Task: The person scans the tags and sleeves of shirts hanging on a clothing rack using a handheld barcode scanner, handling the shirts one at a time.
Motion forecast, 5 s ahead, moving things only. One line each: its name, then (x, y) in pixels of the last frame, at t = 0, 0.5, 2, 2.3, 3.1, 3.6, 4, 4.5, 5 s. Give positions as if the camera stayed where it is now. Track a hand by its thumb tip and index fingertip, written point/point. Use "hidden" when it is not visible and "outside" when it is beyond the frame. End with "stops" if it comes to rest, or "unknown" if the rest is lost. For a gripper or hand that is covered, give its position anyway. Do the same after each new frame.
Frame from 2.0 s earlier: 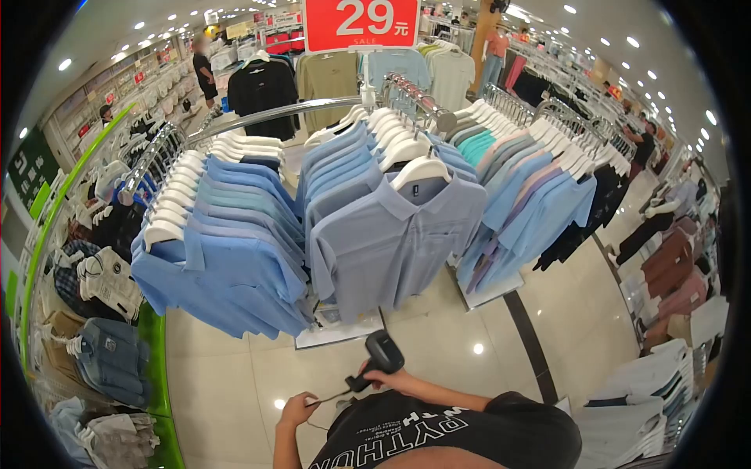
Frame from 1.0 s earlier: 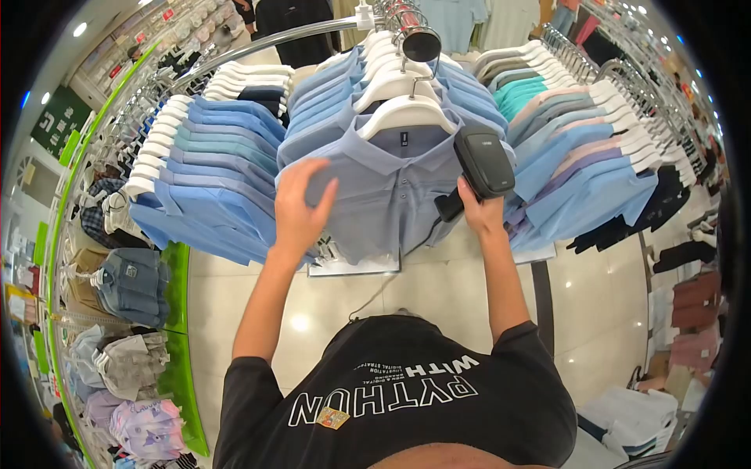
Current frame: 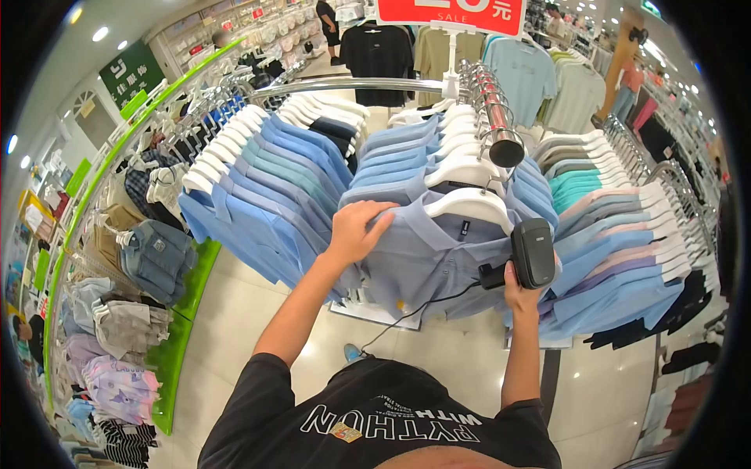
black handheld barcode scanner: (530, 256) (529, 260) (531, 259) (528, 259) (537, 300) (432, 329) (402, 338) (395, 330) (373, 336)
gray-blue polo shirt on white hanger: (437, 263) (436, 263) (416, 270) (413, 272) (420, 264) (439, 267) (436, 269) (437, 276) (431, 280)
left hand: (394, 217)/(394, 206) (386, 224)/(388, 212) (326, 304)/(322, 304) (313, 303)/(309, 302) (306, 290)/(304, 275) (382, 334)/(378, 315) (377, 342)/(380, 341) (358, 335)/(362, 342) (328, 326)/(327, 338)
right hand: (504, 268)/(521, 249) (505, 269)/(524, 252) (507, 269)/(515, 254) (506, 270)/(512, 255) (513, 304)/(528, 296) (404, 343)/(412, 330) (383, 357)/(390, 340) (372, 346)/(383, 328) (364, 367)/(363, 338)

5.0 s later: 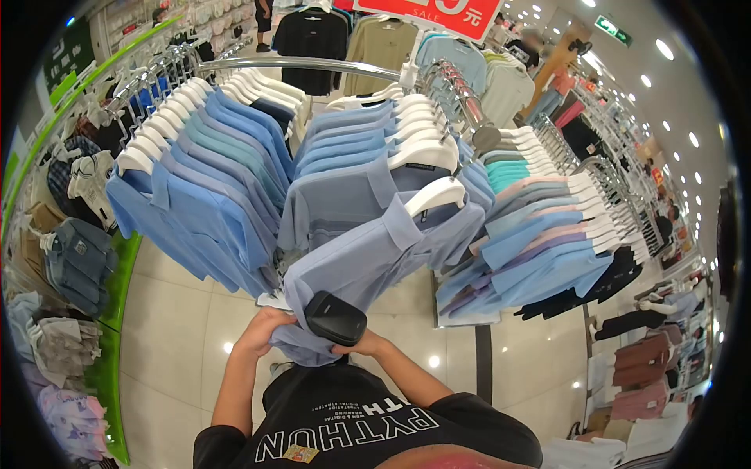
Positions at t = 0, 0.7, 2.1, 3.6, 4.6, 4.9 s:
black handheld barcode scanner: (334, 320) (363, 310) (377, 289) (417, 323) (429, 295) (458, 308)
gray-blue polo shirt on white hanger: (378, 260) (383, 255) (353, 253) (396, 249) (402, 253) (409, 261)
left hand: (293, 314)/(293, 327) (294, 335)/(297, 331) (265, 311)/(267, 292) (306, 240)/(292, 226) (365, 350)/(352, 325) (384, 344)/(383, 325)
right hand: (332, 354)/(323, 324) (351, 340)/(340, 308) (355, 307)/(360, 274) (414, 336)/(416, 315) (425, 308)/(400, 291) (458, 327)/(437, 295)

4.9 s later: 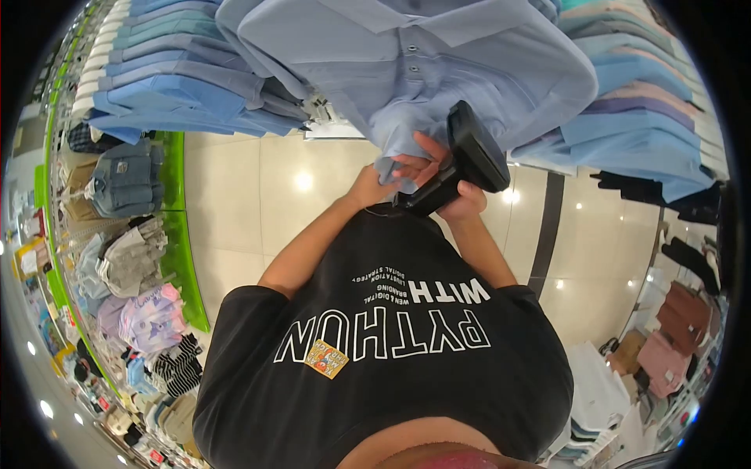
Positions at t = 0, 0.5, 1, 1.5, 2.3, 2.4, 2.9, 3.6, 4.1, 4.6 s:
black handheld barcode scanner: (471, 155) (529, 160) (395, 195) (372, 214) (423, 207) (456, 202) (547, 53) (523, 23) (526, 45) (542, 59)
gray-blue polo shirt on white hanger: (411, 73) (408, 73) (372, 68) (379, 70) (371, 61) (371, 57) (342, 48) (371, 49) (357, 53) (319, 71)
left hand: (398, 185)/(398, 160) (353, 171)/(364, 152) (338, 135)/(344, 128) (345, 133)/(344, 125) (379, 168)/(376, 161) (376, 171)/(373, 157) (240, 20)/outside outside/(256, 24) (251, 20)/(253, 7) (186, 63)/(193, 45)
right hand: (468, 189)/(436, 128) (520, 163)/(517, 125) (378, 226)/(386, 222) (364, 248)/(379, 238) (389, 231)/(404, 200) (412, 208)/(426, 181) (492, 54)/(521, 6) (484, 37)/outside (480, 52)/(511, 18) (508, 60)/(516, 53)

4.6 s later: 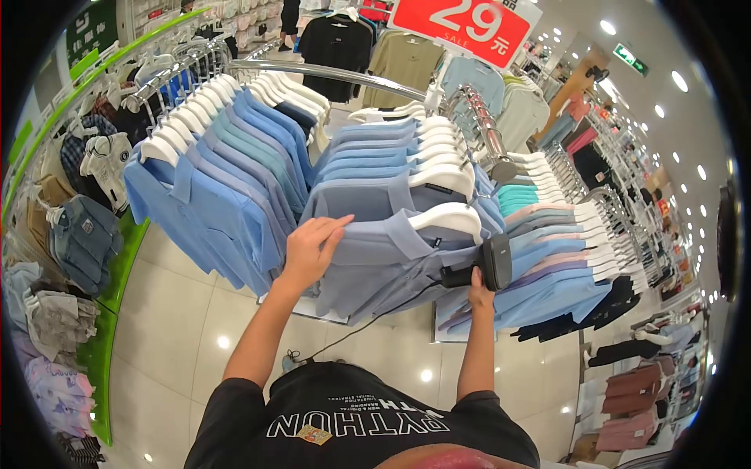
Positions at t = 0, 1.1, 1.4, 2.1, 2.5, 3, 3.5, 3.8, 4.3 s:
black handheld barcode scanner: (493, 265) (489, 274) (490, 271) (462, 289) (330, 346) (321, 338) (313, 337) (313, 338) (317, 329)
left hand: (342, 229)/(349, 218) (346, 244)/(335, 228) (338, 251)/(318, 236) (309, 330)/(307, 328) (314, 347)/(313, 322) (297, 354)/(308, 322) (285, 352)/(297, 323) (284, 343)/(293, 321) (293, 338)/(304, 328)
right hand: (474, 268)/(478, 263) (465, 281)/(476, 270) (474, 274)/(478, 271) (440, 289)/(466, 280) (314, 365)/(321, 339) (300, 352)/(307, 337) (291, 348)/(302, 335) (290, 347)/(302, 334) (297, 342)/(307, 326)

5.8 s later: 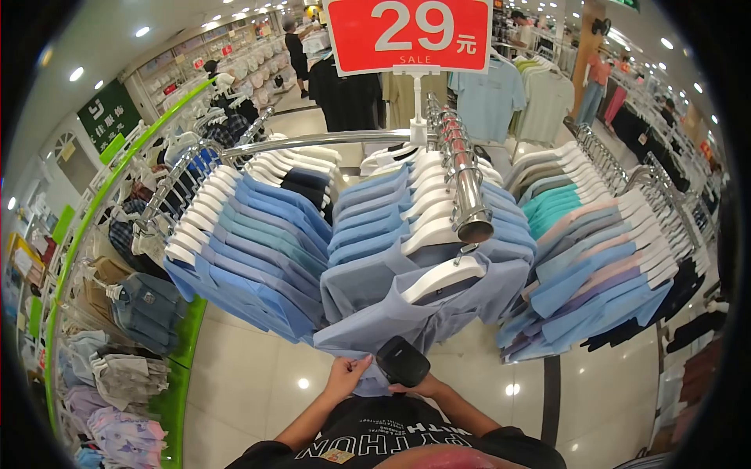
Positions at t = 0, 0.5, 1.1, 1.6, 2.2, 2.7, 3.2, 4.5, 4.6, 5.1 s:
black handheld barcode scanner: (402, 362) (402, 362) (386, 366) (355, 375) (366, 378) (370, 383) (376, 380) (407, 368) (406, 366) (392, 366)
gray-blue polo shirt on white hanger: (420, 314) (416, 317) (409, 316) (401, 319) stops
left hand: (369, 358)/(363, 375) (364, 356)/(371, 361) (350, 368)/(356, 371) (334, 372)/(335, 379) (332, 389)/(332, 387) (308, 372)/(308, 371) (306, 371)/(317, 367) (324, 366)/(324, 356) (323, 365)/(322, 352) (320, 369)/(317, 368)
right hand: (390, 391)/(388, 375) (383, 383)/(382, 370) (359, 383)/(368, 371) (329, 393)/(339, 373) (346, 387)/(351, 376) (354, 390)/(357, 376) (358, 391)/(356, 378) (387, 380)/(394, 357) (383, 380)/(393, 356) (362, 382)/(371, 366)

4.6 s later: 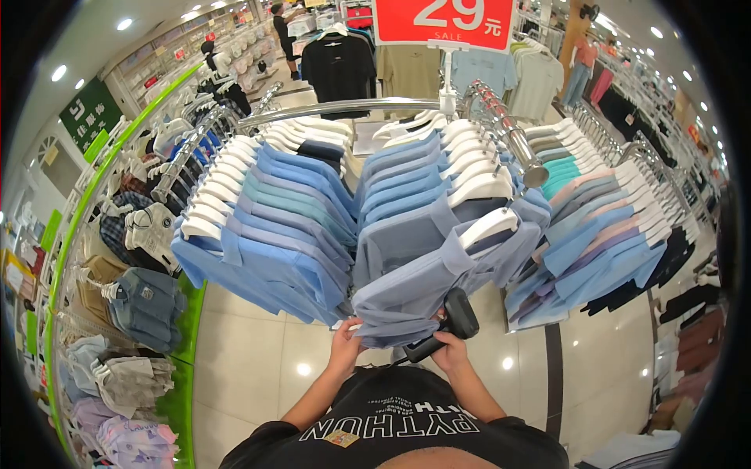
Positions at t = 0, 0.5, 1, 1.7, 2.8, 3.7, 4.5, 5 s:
black handheld barcode scanner: (455, 320) (436, 325) (431, 331) (441, 337) (392, 378) (458, 327) (464, 297) (449, 289)
left hand: (364, 333)/(362, 320) (364, 337)/(360, 336) (386, 356)/(377, 356) (348, 350)/(348, 346) (391, 389)/(391, 370) (328, 337)/(324, 336) (396, 367)/(392, 358) (387, 369)/(383, 360)
right hand: (435, 337)/(440, 312) (407, 344)/(414, 328) (404, 347)/(413, 333) (419, 346)/(429, 335) (384, 390)/(386, 366) (444, 344)/(455, 314) (456, 312)/(470, 287) (444, 301)/(458, 268)

